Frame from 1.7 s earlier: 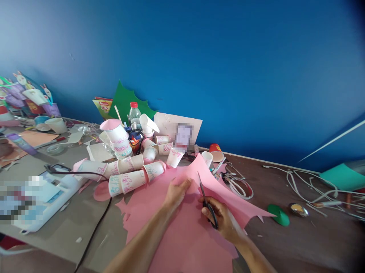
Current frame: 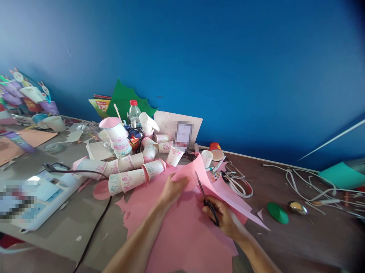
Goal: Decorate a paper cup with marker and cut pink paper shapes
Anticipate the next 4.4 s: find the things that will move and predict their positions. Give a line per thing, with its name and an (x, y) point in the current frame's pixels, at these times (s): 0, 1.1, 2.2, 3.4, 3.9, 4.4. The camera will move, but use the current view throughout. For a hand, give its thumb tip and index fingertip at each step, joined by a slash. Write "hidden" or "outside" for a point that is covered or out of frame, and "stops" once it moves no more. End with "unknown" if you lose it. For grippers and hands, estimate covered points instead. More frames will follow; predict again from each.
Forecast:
black-handled scissors: (206, 200) (212, 203) (219, 194) (219, 201) (219, 196) (212, 192)
large pink paper sheet: (213, 187) (216, 189) (229, 181) (219, 184) stops
right hand: (202, 208)/(199, 204) (211, 205)/(206, 210) (218, 195)/(209, 195) (218, 208)/(210, 204) (217, 203)/(211, 203) (206, 195)/(204, 199)

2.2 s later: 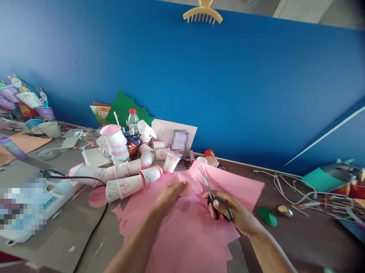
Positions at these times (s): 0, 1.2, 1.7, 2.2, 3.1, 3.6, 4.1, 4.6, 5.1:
black-handled scissors: (213, 197) (213, 204) (213, 200) (207, 196) (206, 197) stops
large pink paper sheet: (222, 185) (219, 183) (217, 181) (218, 180) (219, 180) (218, 181) stops
right hand: (213, 198)/(205, 199) (212, 210)/(205, 208) (211, 205)/(207, 207) (201, 199)/(200, 203) (200, 202)/(197, 202) (199, 201)/(197, 202) (198, 202)/(197, 202) (199, 201)/(199, 203) (199, 202)/(199, 205)

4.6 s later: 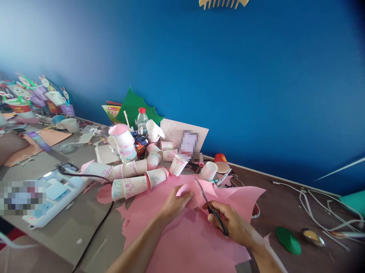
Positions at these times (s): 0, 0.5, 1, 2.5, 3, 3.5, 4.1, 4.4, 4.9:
black-handled scissors: (211, 209) (212, 211) (212, 212) (211, 216) (217, 223) (217, 215) (217, 206) (224, 197) (221, 196)
large pink paper sheet: (226, 198) (226, 201) (226, 201) hidden (226, 206) (226, 207) (220, 186) stops
pink paper circle: (190, 194) (190, 195) (190, 195) hidden (185, 197) (184, 198) (184, 196) (186, 189) (197, 203)
right hand: (204, 215)/(204, 214) (205, 215)/(205, 217) (206, 216)/(212, 223) (208, 223)/(214, 229) (210, 224)/(219, 231) unknown

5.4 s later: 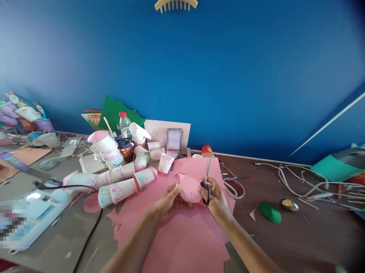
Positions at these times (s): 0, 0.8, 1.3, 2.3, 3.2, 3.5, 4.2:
pink paper circle: (189, 189) (190, 197) (188, 189) (194, 184) (192, 182) (189, 185) (194, 196)
right hand: (196, 187)/(202, 180) (193, 190)/(199, 179) (193, 189)/(201, 181) (200, 183)/(206, 180) (201, 184)/(207, 180) (197, 187)/(202, 183) (192, 190)/(197, 186)

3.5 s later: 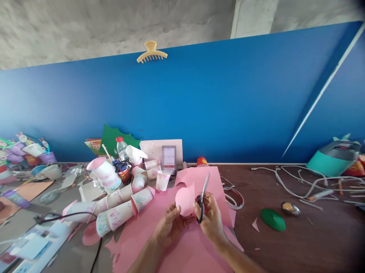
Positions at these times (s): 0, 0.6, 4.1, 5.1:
black-handled scissors: (201, 200) (197, 204) (187, 213) (186, 215)
pink paper circle: (185, 201) (191, 212) hidden (169, 198)
left hand: (183, 206)/(188, 196) (187, 206)/(190, 209) unknown
right hand: (192, 202)/(198, 197) (189, 206)/(194, 201) (182, 216)/(184, 221) (182, 218)/(181, 222)

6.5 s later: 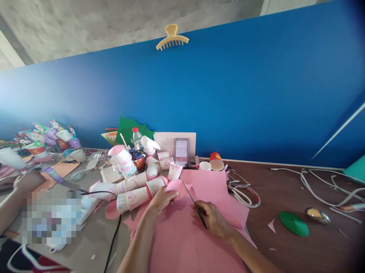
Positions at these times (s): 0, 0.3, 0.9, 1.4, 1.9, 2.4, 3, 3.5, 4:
black-handled scissors: (198, 208) (199, 209) (211, 194) (206, 198) (199, 206) (198, 205) (198, 204) (198, 204) (209, 196)
pink paper circle: (176, 190) (176, 190) (184, 186) (188, 189) (183, 187) (184, 187) (184, 188) (184, 188) (181, 186)
left hand: (179, 192)/(176, 199) (180, 193)/(176, 198) (184, 186)/(188, 194) (192, 191)/(192, 192) (189, 189)/(188, 193) (189, 189)/(188, 193) (189, 190)/(189, 194) (189, 189)/(189, 194) (185, 187)/(185, 190)
right hand: (193, 212)/(194, 215) (192, 211)/(195, 213) (204, 193)/(203, 189) (196, 200)/(198, 193) (193, 206)/(193, 203) (192, 204)/(192, 206) (191, 204)/(191, 207) (191, 203)/(193, 208) (202, 194)/(201, 190)

